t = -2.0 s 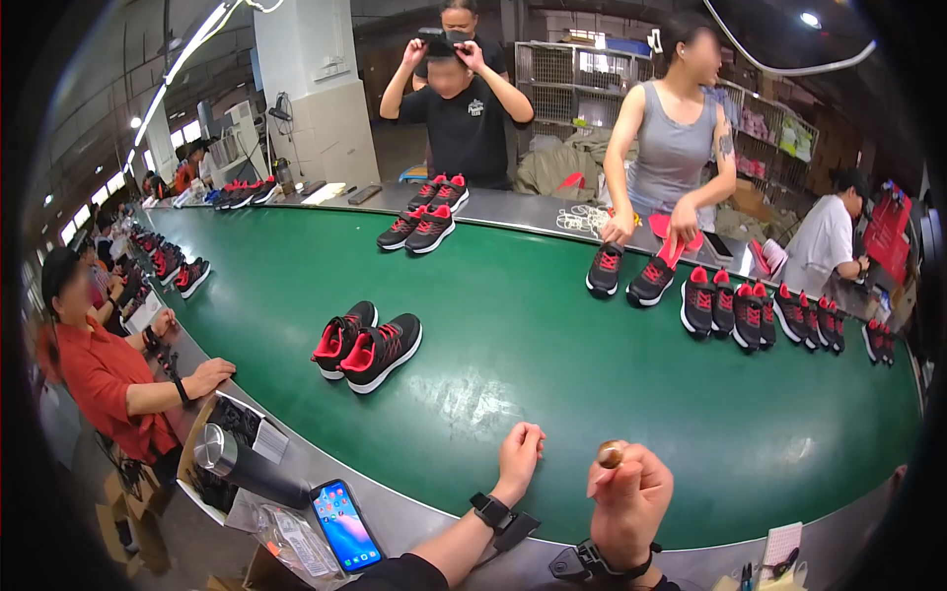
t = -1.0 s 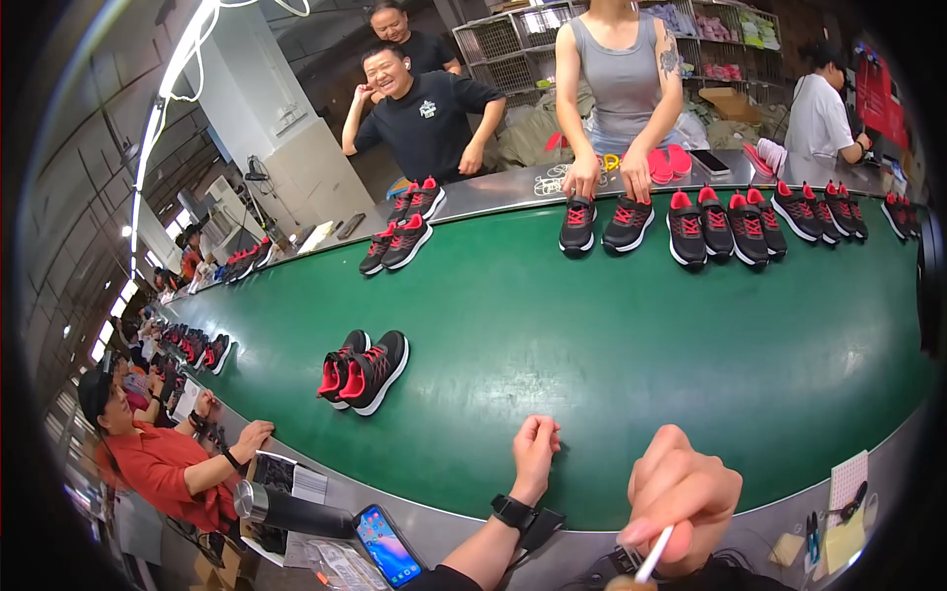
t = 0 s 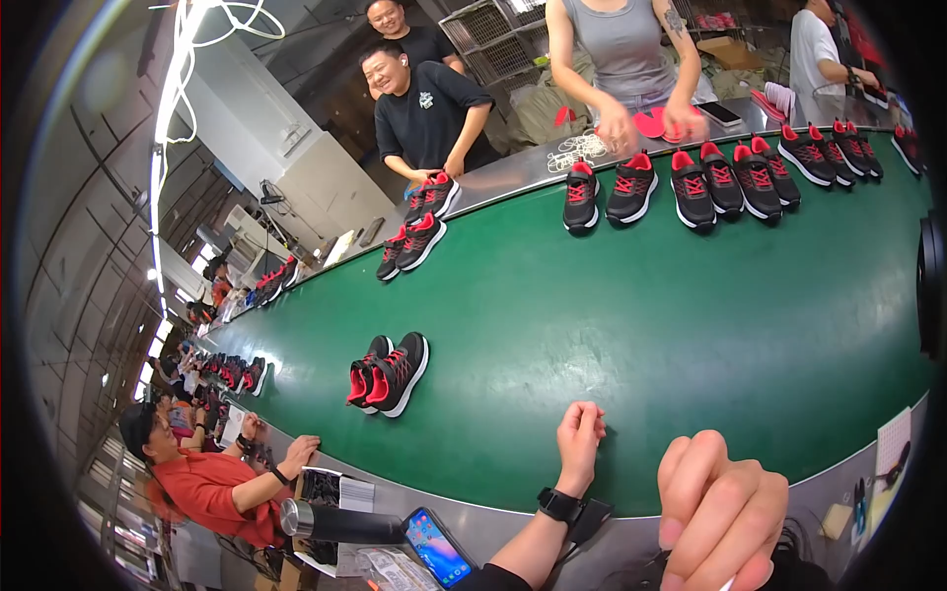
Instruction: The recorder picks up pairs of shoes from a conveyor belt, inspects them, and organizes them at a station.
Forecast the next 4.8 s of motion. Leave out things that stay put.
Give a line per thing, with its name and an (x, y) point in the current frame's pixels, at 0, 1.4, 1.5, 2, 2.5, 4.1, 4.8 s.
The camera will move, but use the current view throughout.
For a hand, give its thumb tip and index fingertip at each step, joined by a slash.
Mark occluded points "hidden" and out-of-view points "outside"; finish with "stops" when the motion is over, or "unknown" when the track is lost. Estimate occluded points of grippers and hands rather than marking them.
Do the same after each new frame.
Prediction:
pair of black and red sneakers: (608, 195) (608, 195) (608, 195) (608, 195) (608, 195) (582, 274) (688, 357)

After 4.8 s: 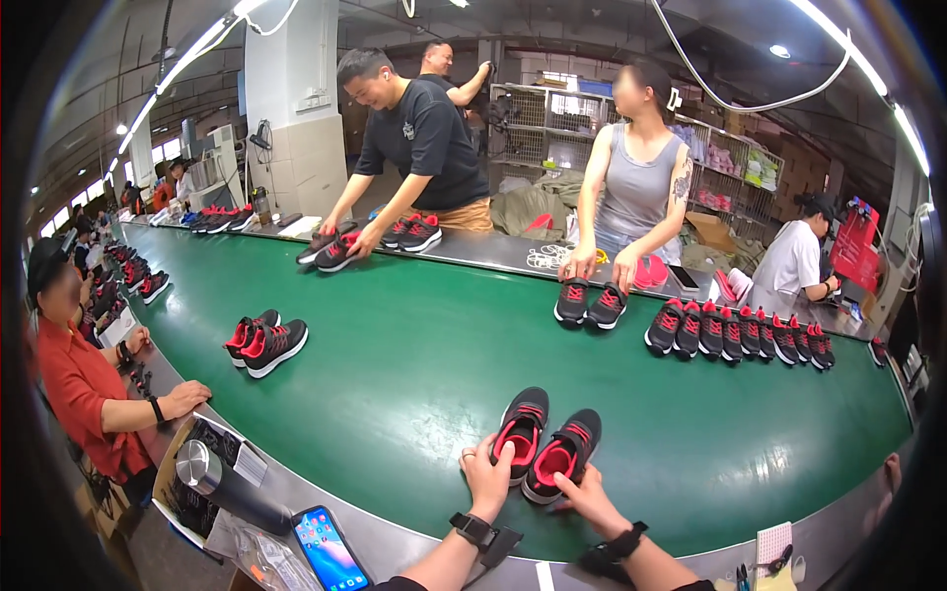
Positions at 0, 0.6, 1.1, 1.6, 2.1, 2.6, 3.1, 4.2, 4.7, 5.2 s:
pair of black and red sneakers: (543, 446) (569, 429) (581, 491) outside outside (427, 527) hidden hidden hidden hidden
left hand: (502, 450)/(486, 438) (505, 461)/(515, 441) (495, 511)/(499, 476) outside/(485, 585) outside (375, 475)/(353, 410) (662, 333)/(611, 225) (567, 195)/(468, 118) (617, 273)/(569, 164) (613, 473)/(611, 463)
right hand: (554, 475)/(565, 462) (589, 462)/(577, 444) (600, 502)/(585, 482) outside/(639, 559) outside outside stops

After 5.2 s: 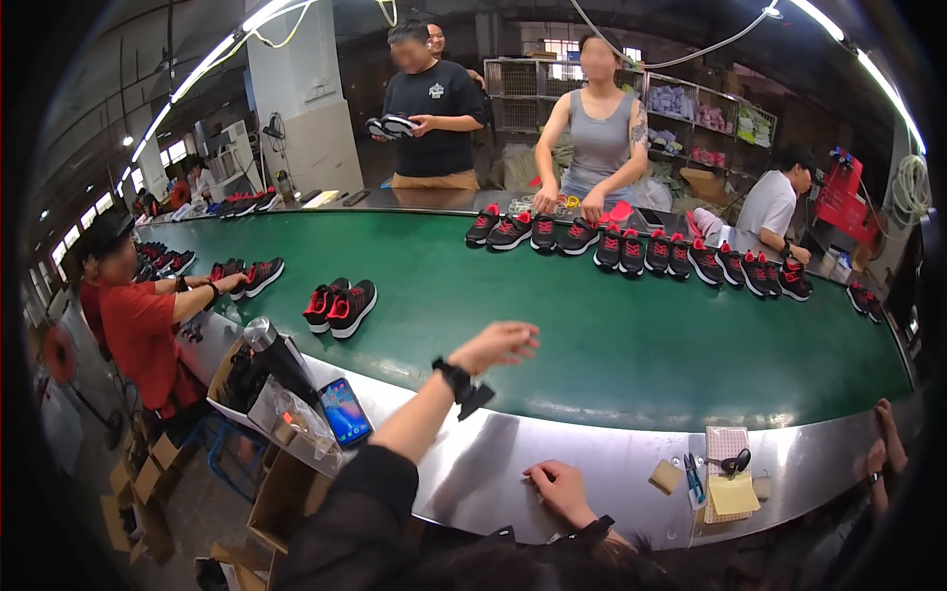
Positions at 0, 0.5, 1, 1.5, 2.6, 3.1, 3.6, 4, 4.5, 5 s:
pair of black and red sneakers: (564, 235) (564, 235) (564, 235) (564, 235) (564, 235) (564, 235) (564, 235) (564, 235) (455, 214) (451, 237)
left hand: (526, 332)/(533, 332) (512, 403)/(525, 414) (515, 404)/(524, 412) (509, 400)/(512, 414) (611, 560)/(607, 552) (518, 526)/(551, 502) (530, 370)/(533, 369) (542, 380)/(542, 382) (543, 380)/(541, 384) (525, 368)/(522, 368)
right hand: (533, 469)/(527, 473) (519, 474)/(515, 479) (503, 456)/(512, 471) (513, 453)/(511, 468) (519, 451)/(518, 469) (540, 446)/(529, 462) (560, 371)/(558, 369) (517, 255)/(527, 246) (517, 248)/(523, 241) (513, 274)/(522, 263)

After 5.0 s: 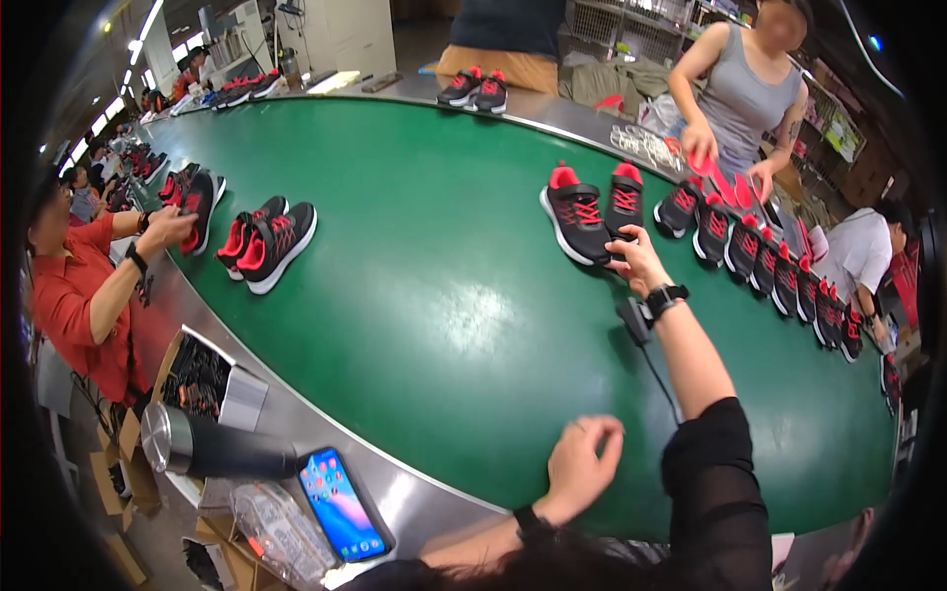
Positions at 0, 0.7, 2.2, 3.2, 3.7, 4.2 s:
pair of black and red sneakers: (592, 214) (778, 572) hidden outside outside outside
left hand: (619, 436)/(616, 432) (613, 397)/(607, 370) outside outside stops
right hand: (616, 246)/(629, 230) (661, 526)/(652, 506) outside outside stops

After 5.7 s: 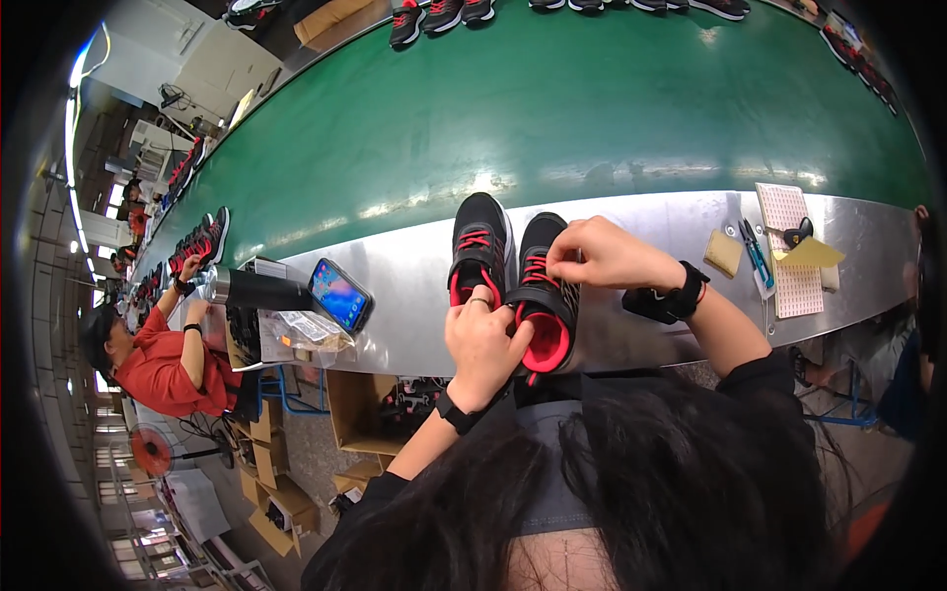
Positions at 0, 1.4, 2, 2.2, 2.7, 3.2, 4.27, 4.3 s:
pair of black and red sneakers: (512, 281) (279, 199) stops
pair of black and red sneakers: outside outside outside outside outside outside (421, 50) (427, 51)
left hand: (527, 323)/(508, 322) (508, 203)/(510, 198) (504, 201)/(513, 208) (506, 200)/(515, 207) (504, 199)/(512, 205) (480, 126)/(494, 130) (506, 133)/(509, 141) (503, 131)/(503, 138)
right hand: (558, 269)/(558, 265) (637, 147)/(637, 153) (637, 148)/(633, 159) (636, 151)/(635, 151) (634, 152)/(630, 157) (632, 149)/(629, 157) (459, 73)/(465, 53) (469, 75)/(474, 54)

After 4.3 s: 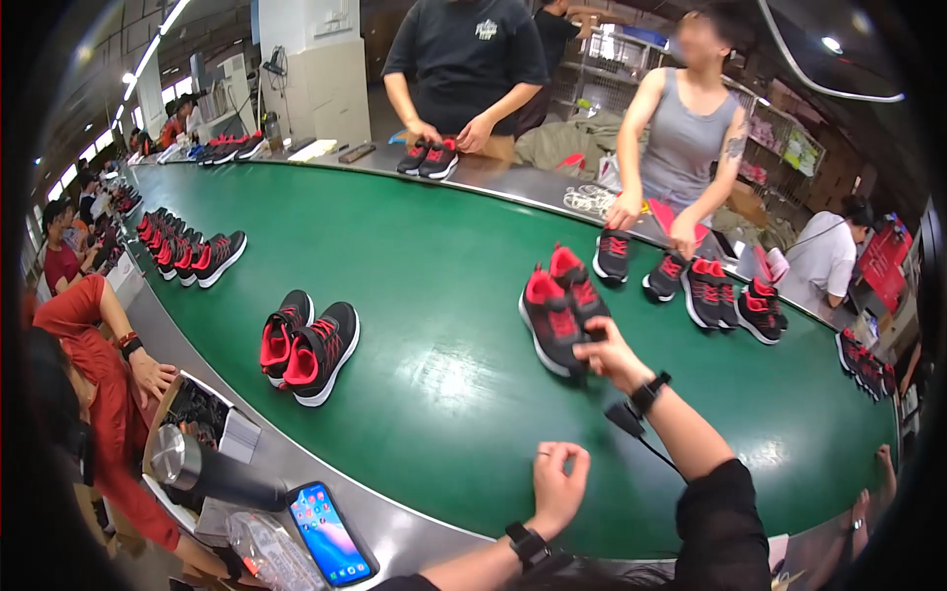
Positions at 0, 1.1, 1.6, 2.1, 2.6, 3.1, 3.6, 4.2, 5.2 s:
pair of black and red sneakers: (564, 312) outside outside outside outside outside outside outside outside
left hand: (583, 453)/(578, 455) outside/(527, 580) outside outside outside outside outside outside outside
right hand: (573, 350)/(586, 322) outside/(653, 579) outside outside/(695, 587) outside outside outside outside/(702, 586) outside

